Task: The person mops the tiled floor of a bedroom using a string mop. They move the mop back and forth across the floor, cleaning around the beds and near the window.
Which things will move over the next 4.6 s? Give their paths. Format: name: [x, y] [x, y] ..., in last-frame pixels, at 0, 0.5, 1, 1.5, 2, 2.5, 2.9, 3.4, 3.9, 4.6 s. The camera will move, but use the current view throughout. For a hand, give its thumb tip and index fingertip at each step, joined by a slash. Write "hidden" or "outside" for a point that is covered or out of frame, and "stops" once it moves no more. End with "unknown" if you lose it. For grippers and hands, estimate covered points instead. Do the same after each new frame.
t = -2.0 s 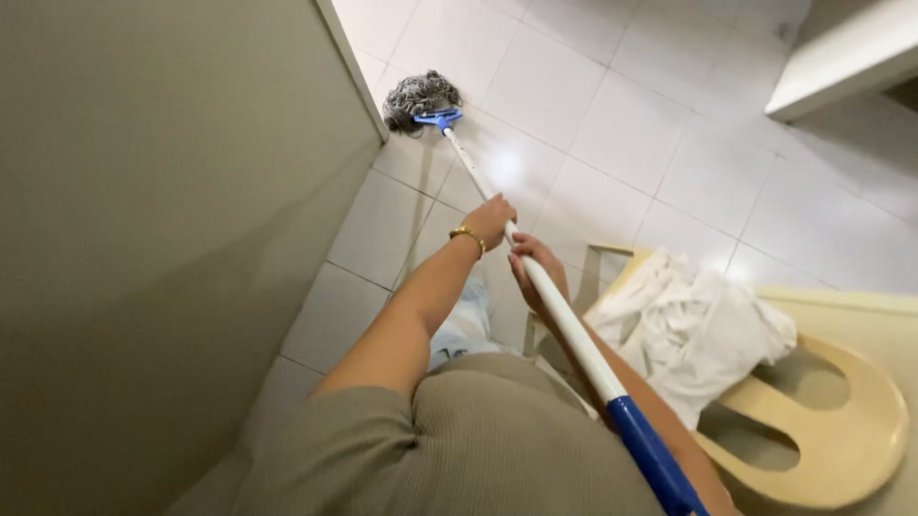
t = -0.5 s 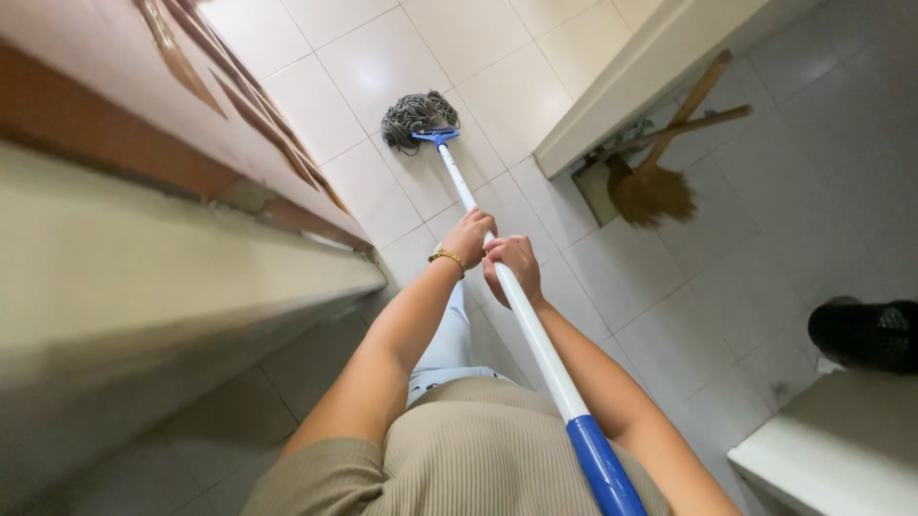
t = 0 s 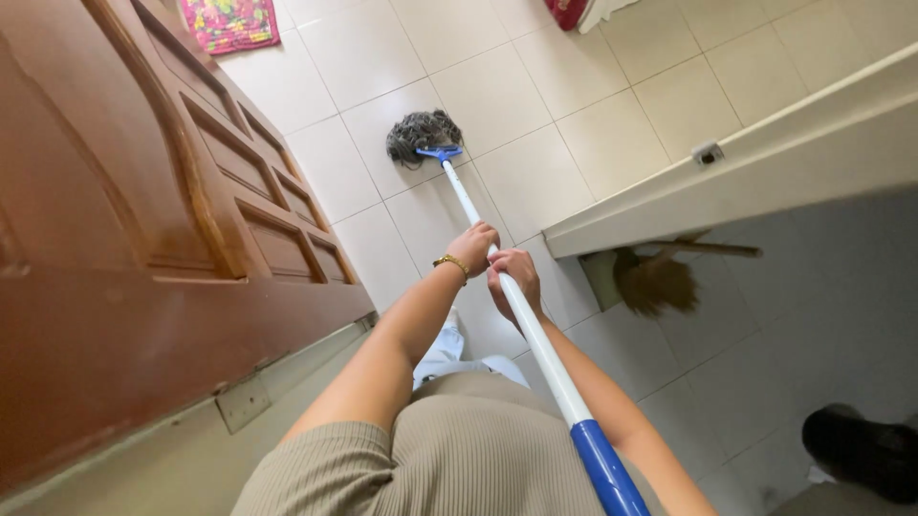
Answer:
string mop with white and blue handle: [491, 249] [360, 212] [196, 195] [168, 165] [177, 115] [195, 42] outside outside outside outside
left hand: [492, 257]/[497, 247] [372, 223]/[379, 214] [221, 204]/[229, 197] [196, 175]/[201, 169] [206, 132]/[210, 125] [224, 58]/[226, 48] [230, 5]/outside outside outside outside
right hand: [490, 270]/[495, 271] [336, 219]/[341, 220] [162, 202]/[162, 199] [130, 169]/[134, 168] [142, 116]/[140, 113] [163, 37]/[161, 32] outside outside outside outside

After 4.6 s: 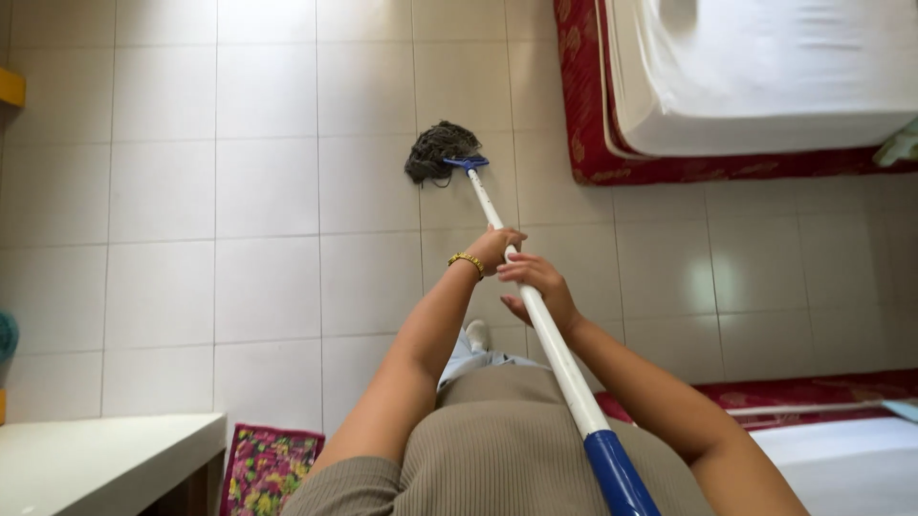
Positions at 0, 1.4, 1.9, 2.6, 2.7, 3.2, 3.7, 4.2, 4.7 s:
string mop with white and blue handle: [511, 252] outside outside outside outside outside outside outside outside
left hand: [507, 253]/[522, 240] outside outside outside outside outside outside outside outside
right hand: [504, 297]/[505, 283] outside outside outside outside outside outside outside outside

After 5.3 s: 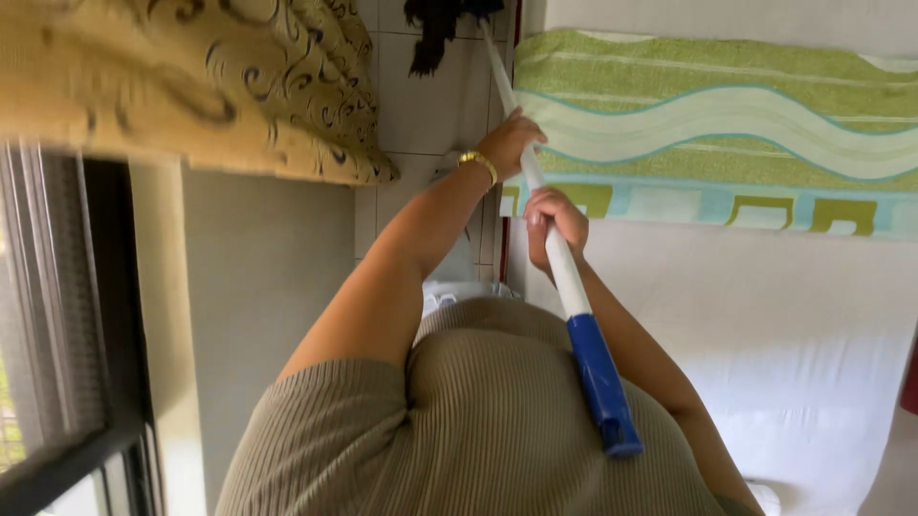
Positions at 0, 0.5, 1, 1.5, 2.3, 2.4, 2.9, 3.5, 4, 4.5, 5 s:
string mop with white and blue handle: [531, 166] [543, 17] outside outside [508, 17] [499, 34] [464, 159] [432, 81] [464, 99] [527, 192] [427, 215]
left hand: [536, 154]/[541, 147] [545, 47]/[555, 39] [570, 23]/[548, 27] [518, 9]/[503, 17] [521, 43]/[506, 34] [515, 50]/[496, 42] [480, 161]/[464, 155] [449, 83]/[443, 79] [475, 93]/[475, 85] [528, 180]/[527, 173] [433, 208]/[435, 200]
right hand: [532, 207]/[533, 217] [556, 2]/[554, 7] outside outside [513, 36]/[510, 30] [506, 54]/[502, 49] [475, 218]/[476, 216] [423, 111]/[421, 104] [460, 135]/[469, 134] [518, 243]/[524, 247] [417, 260]/[419, 257]

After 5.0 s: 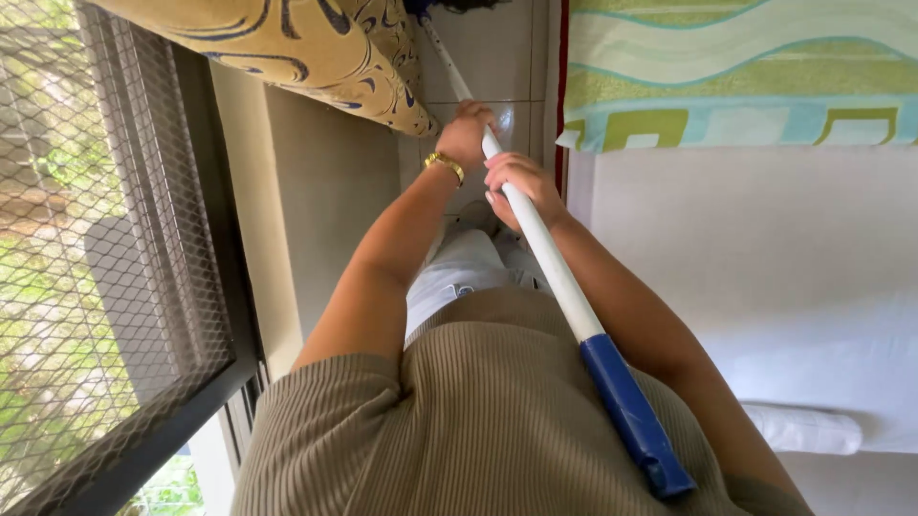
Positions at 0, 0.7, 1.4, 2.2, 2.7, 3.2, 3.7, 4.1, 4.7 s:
string mop with white and blue handle: [491, 145] [604, 233] [521, 282] [610, 356] [523, 393] [595, 444] [570, 475] [522, 507] outside
left hand: [489, 140]/[491, 131] [602, 212]/[606, 202] [517, 257]/[514, 248] [620, 330]/[605, 316] [514, 351]/[517, 344] [584, 402]/[595, 400] [572, 429]/[568, 423] [527, 459]/[519, 453] outside/[588, 514]
right hand: [491, 189]/[495, 185] [609, 289]/[612, 291] [531, 342]/[534, 344] [619, 422]/[621, 426] [536, 466]/[537, 467] outside outside outside outside

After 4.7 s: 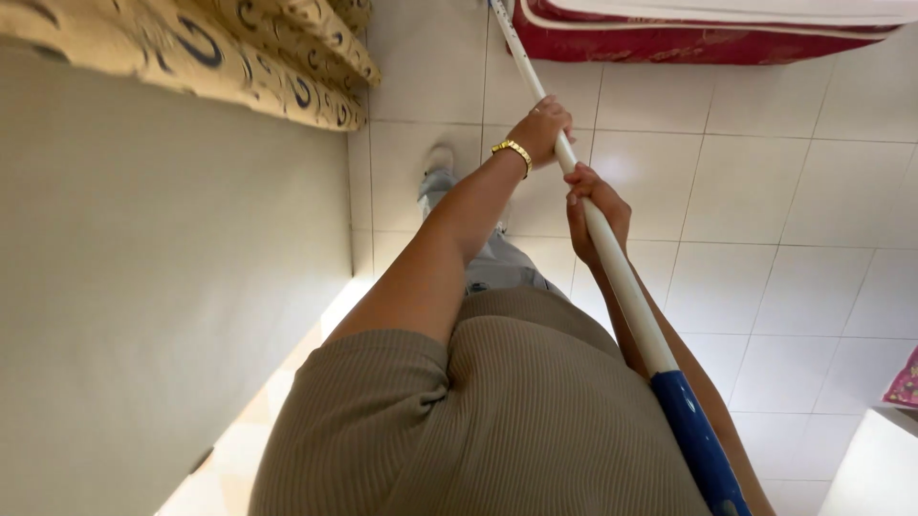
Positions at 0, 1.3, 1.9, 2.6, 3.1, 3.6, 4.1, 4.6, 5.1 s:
string mop with white and blue handle: [564, 153] [639, 326] [596, 359] [554, 396] [708, 440] [635, 461] outside [672, 463] [729, 353]
left hand: [572, 140]/[562, 138] [618, 299]/[634, 294] [605, 336]/[590, 325] [537, 352]/[550, 343] [690, 399]/[698, 387] [634, 414]/[618, 402] [589, 455]/[576, 453] [671, 402]/[658, 387] [703, 300]/[695, 286]
right hand: [574, 191]/[574, 197] [657, 386]/[654, 387] [612, 420]/[613, 424] [584, 486]/[585, 486] outside outside outside outside [790, 476]/[782, 481]

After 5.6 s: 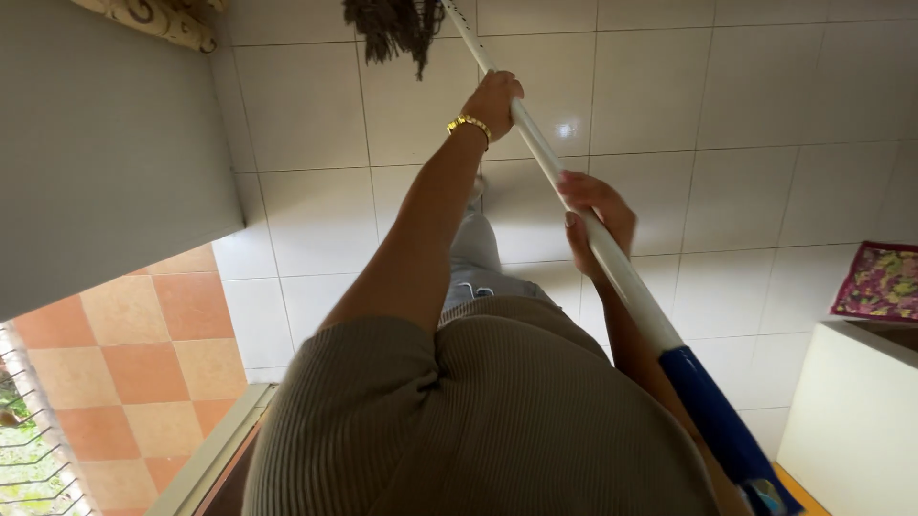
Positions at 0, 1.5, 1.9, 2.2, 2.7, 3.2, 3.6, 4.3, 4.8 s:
string mop with white and blue handle: [526, 126] [706, 223] [616, 213] [549, 185] [722, 135] [836, 125] outside outside outside
left hand: [513, 116]/[520, 98] [691, 205]/[685, 195] [600, 192]/[592, 186] [525, 160]/[514, 148] [672, 124]/[674, 108] [776, 129]/[793, 106] [843, 56]/[866, 38] outside outside
right hand: [571, 214]/[567, 213] [729, 343]/[735, 357] [654, 320]/[671, 333] [622, 272]/[633, 280] [837, 221]/[836, 238] [885, 189]/[887, 202] outside outside outside

